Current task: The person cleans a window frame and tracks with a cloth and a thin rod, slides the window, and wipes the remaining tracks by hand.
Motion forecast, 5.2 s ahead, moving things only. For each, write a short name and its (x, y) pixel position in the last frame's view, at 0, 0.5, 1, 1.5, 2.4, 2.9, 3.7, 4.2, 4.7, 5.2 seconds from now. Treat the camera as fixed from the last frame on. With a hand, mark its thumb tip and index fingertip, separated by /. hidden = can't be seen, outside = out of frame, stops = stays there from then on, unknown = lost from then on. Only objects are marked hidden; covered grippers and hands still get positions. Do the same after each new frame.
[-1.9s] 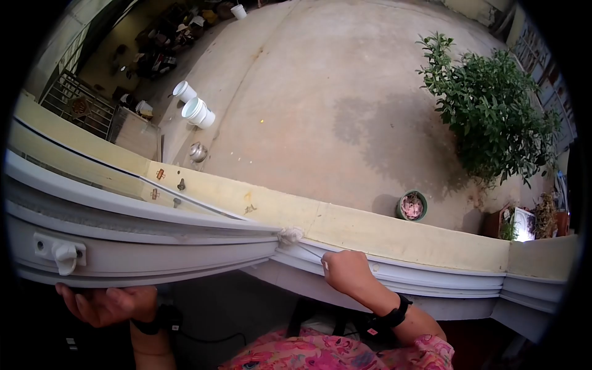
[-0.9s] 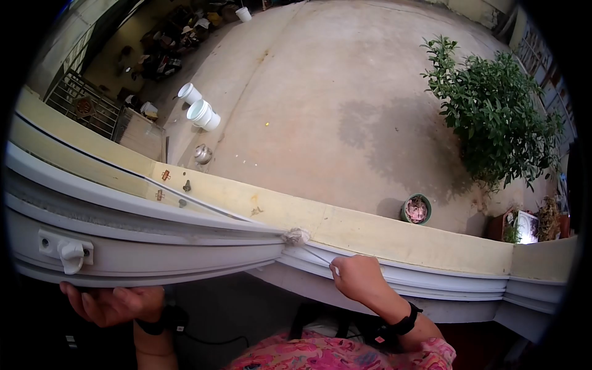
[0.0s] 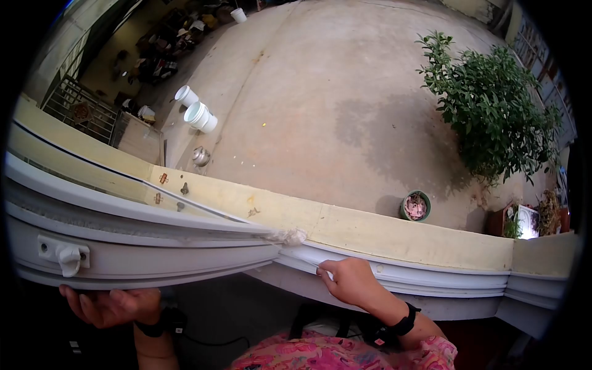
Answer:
thin metal rod: (303, 262) (312, 260) (296, 263) (344, 238) (443, 258) (480, 276) stops
dirty crumpled cloth: (292, 238) (292, 238) (292, 238) (292, 238) (362, 251) (334, 246) (318, 190) (283, 272) (292, 262) (299, 253)
clean white tissue: (330, 276) (328, 268) (325, 276) (363, 286) (424, 299) (446, 298) hidden hidden hidden hidden
left hand: (122, 279)/(109, 289) (122, 270)/(108, 285) (116, 287)/(80, 280) (163, 282)/(146, 284) (331, 255)/(336, 248) (321, 250)/(316, 234) (307, 192)/(313, 182) (282, 282)/(285, 274) (296, 243)/(296, 241) (353, 259)/(354, 258)
right hand: (324, 274)/(324, 274) (331, 268)/(330, 269) (315, 273)/(316, 273) (359, 264)/(355, 262) (435, 282)/(432, 278) (464, 290)/(465, 285) stops

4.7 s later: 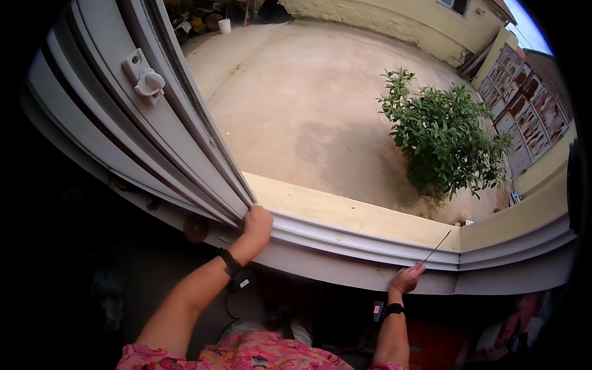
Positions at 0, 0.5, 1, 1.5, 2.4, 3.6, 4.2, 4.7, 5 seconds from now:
dirty crumpled cloth: (263, 224) (268, 221) (272, 218) (333, 235) (327, 196) (345, 225) (293, 182) (271, 209) (272, 214)
left hand: (262, 219)/(262, 218) (315, 232)/(315, 232) (270, 223)/(270, 223) (325, 234)/(325, 234) (322, 202)/(326, 201) (335, 235)/(339, 234) (291, 192)/(298, 186) (263, 216)/(267, 207) (272, 216)/(270, 217)

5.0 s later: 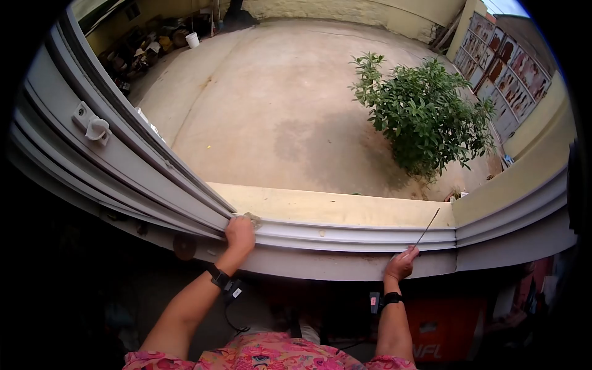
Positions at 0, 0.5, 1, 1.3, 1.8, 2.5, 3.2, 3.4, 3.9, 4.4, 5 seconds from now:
dirty crumpled cloth: (253, 220) (321, 227) (250, 221) (325, 229) (297, 225) (243, 232) (315, 245) (256, 239) (321, 245) (239, 217) (332, 233)
left hand: (253, 223)/(252, 223) (325, 239)/(321, 236) (251, 226)/(253, 225) (318, 239)/(322, 237) (291, 235)/(293, 233) (244, 243)/(245, 239) (303, 253)/(311, 245) (253, 245)/(258, 242) (310, 250)/(314, 247) (253, 226)/(251, 226) (328, 236)/(331, 233)

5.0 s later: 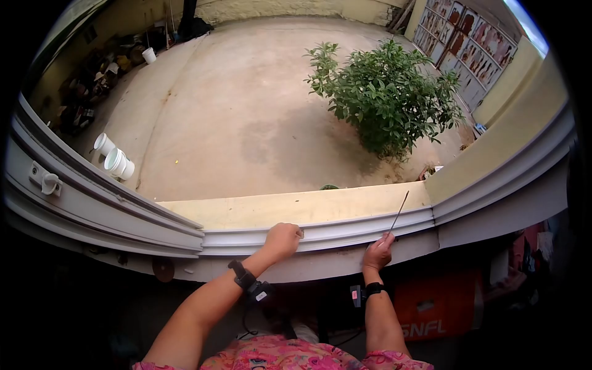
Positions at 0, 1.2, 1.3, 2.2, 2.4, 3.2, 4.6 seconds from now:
thin metal rod: (397, 216) (397, 214) (397, 215) (397, 216) (397, 216) (397, 230) (108, 329)
dirty crumpled cloth: (300, 233) (263, 236) (260, 236) (287, 234) (294, 234) (180, 267) (117, 315)
clean white tissue: hidden hidden hidden hidden hidden (371, 266) (189, 318)
left hand: (296, 237)/(299, 233) (251, 240)/(253, 237) (250, 240)/(250, 237) (238, 236)/(238, 238) (282, 229)/(281, 230) (175, 276)/(176, 270) (102, 319)/(111, 312)
right hand: (384, 237)/(388, 232) (383, 236)/(387, 232) (383, 236)/(387, 232) (384, 235)/(387, 233) (384, 235)/(387, 233) (385, 251)/(384, 247) (184, 310)/(182, 305)

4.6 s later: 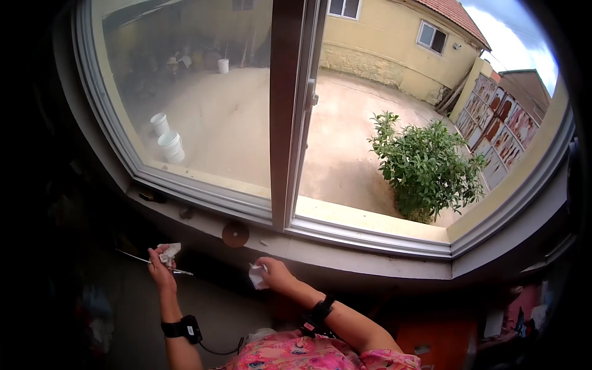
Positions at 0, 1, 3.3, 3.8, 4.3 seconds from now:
thin metal rod: (148, 262) (134, 284) hidden hidden (156, 253)
dirty crumpled cloth: (170, 253) (150, 272) hidden (176, 228) (163, 241)
clean white tissue: (258, 277) hidden hidden hidden (493, 242)
sliding window screen: (194, 102) (178, 23) hidden (434, 105) (405, 128)
left hand: (148, 248)/(164, 247) (127, 269)/(143, 261) unknown
right hand: (259, 267)/(256, 264) (271, 102)/(282, 74) unknown

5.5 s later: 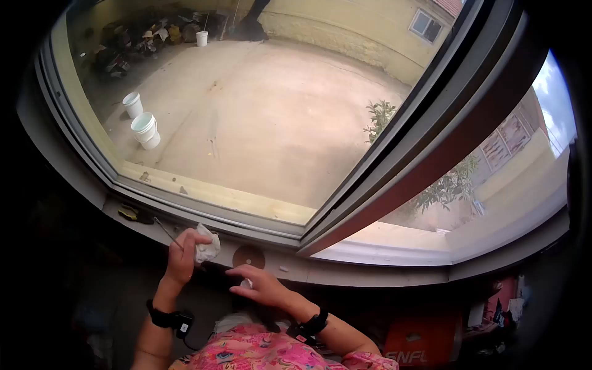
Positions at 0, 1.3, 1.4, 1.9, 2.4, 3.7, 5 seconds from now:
thin metal rod: (172, 237) (284, 310) (281, 305) (275, 285) (296, 281) hidden hidden
dirty crumpled cloth: (207, 244) (264, 250) (271, 257) (295, 208) (350, 200) (356, 193) (401, 193)
clean white tissue: (246, 284) (259, 349) (253, 344) (231, 323) (236, 318) (265, 258) (293, 251)
left hand: (190, 235)/(207, 246) (255, 240)/(260, 237) (260, 239)/(265, 236) (288, 213)/(294, 210) (338, 217)/(361, 202) (317, 227)/(357, 206) (286, 240)/(298, 234)
right hand: (236, 290)/(233, 273) (265, 332)/(264, 325) (260, 327)/(259, 321) (244, 306)/(245, 299) (256, 301)/(258, 295) (294, 243)/(298, 244) (321, 232)/(317, 229)

